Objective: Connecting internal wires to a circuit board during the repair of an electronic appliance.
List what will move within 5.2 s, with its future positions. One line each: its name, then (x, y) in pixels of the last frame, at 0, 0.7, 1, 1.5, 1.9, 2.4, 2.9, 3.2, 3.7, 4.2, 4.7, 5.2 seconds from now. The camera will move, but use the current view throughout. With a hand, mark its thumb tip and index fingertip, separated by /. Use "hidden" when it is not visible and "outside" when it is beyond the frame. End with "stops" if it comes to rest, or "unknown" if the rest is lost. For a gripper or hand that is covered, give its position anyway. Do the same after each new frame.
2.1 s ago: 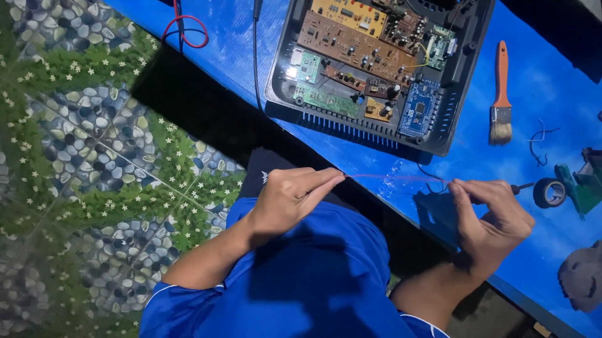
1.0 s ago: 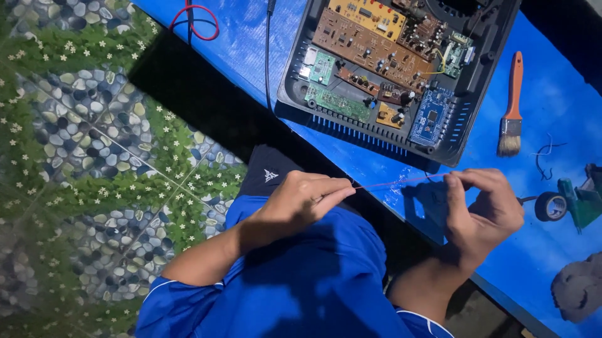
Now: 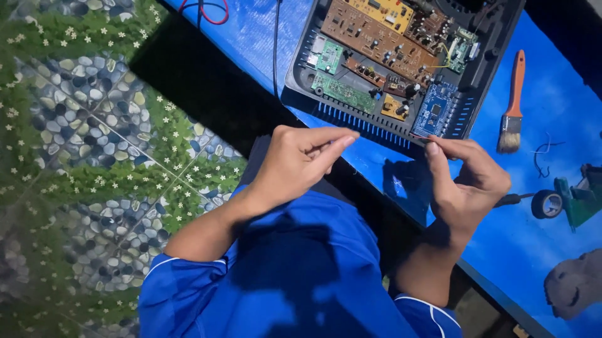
thin red wire: (393, 135) (400, 131) (397, 127) (391, 73) (399, 47) (398, 26) (396, 24) (397, 23) stops
left hand: (346, 143)/(354, 134) (382, 132)/(385, 116) (375, 124)/(380, 113) (363, 72)/(379, 64) outside outside outside outside outside outside stops
right hand: (432, 148)/(436, 137) (410, 133)/(415, 131) (410, 132)/(412, 129) (413, 75)/(414, 77) outside outside outside outside outside stops

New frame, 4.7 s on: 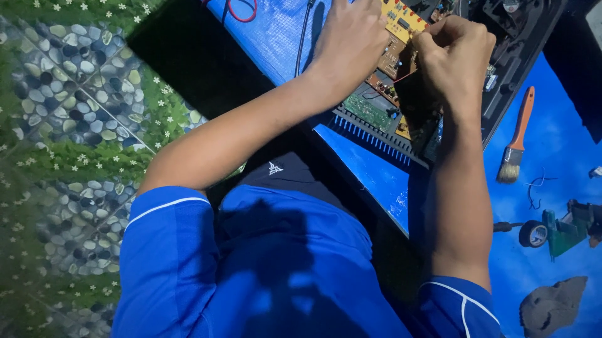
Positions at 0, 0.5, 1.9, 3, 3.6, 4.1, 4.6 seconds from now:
thin red wire: (407, 75) (407, 74) (408, 74) (413, 94) (420, 104) (453, 100) (455, 55)
left hand: (374, 28)/(370, 20) (374, 28)/(371, 19) (375, 30)/(368, 28) (375, 38)/(392, 7) (418, 27)/(427, 18) (415, 13)/(417, 12) (448, 46)/(457, 41)
right hand: (426, 35)/(426, 35) (426, 32)/(426, 33) (421, 34)/(420, 34) (427, 33)/(428, 27) (432, 33)/(435, 25) (466, 31)/(473, 25) (453, 40)/(465, 33)

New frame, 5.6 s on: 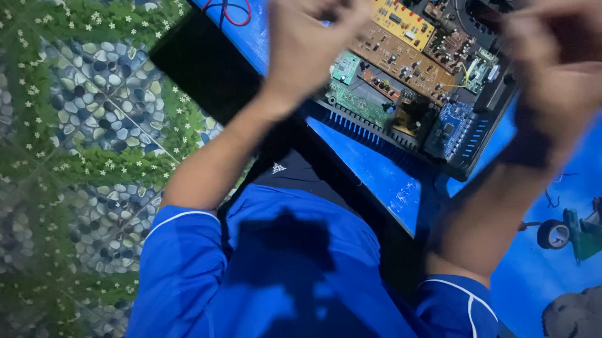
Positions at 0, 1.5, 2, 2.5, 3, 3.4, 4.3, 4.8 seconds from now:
thin red wire: hidden (423, 65) (425, 47) (437, 59) (405, 57) (523, 25) hidden hidden
left hand: (367, 12)/(367, 31) (404, 66)/(418, 53) (397, 54)/(407, 40) (391, 55)/(404, 33) (386, 65)/(409, 46) (300, 12)/outside outside (361, 9)/(361, 8)
right hand: (524, 33)/(524, 24) (431, 38)/outside (418, 59)/(421, 28) (422, 58)/(421, 44) (420, 71)/(419, 55) (540, 42)/(548, 20) (419, 25)/(416, 17) (414, 23)/(416, 22)

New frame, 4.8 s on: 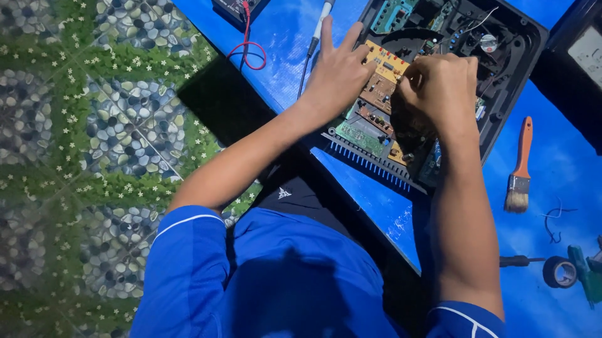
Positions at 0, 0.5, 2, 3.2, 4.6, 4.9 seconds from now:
right hand: (409, 79)/(411, 78) (407, 78)/(410, 79) (401, 75)/(405, 73) (449, 86)/(455, 67) (415, 91)/(416, 81) (405, 101)/(402, 90)

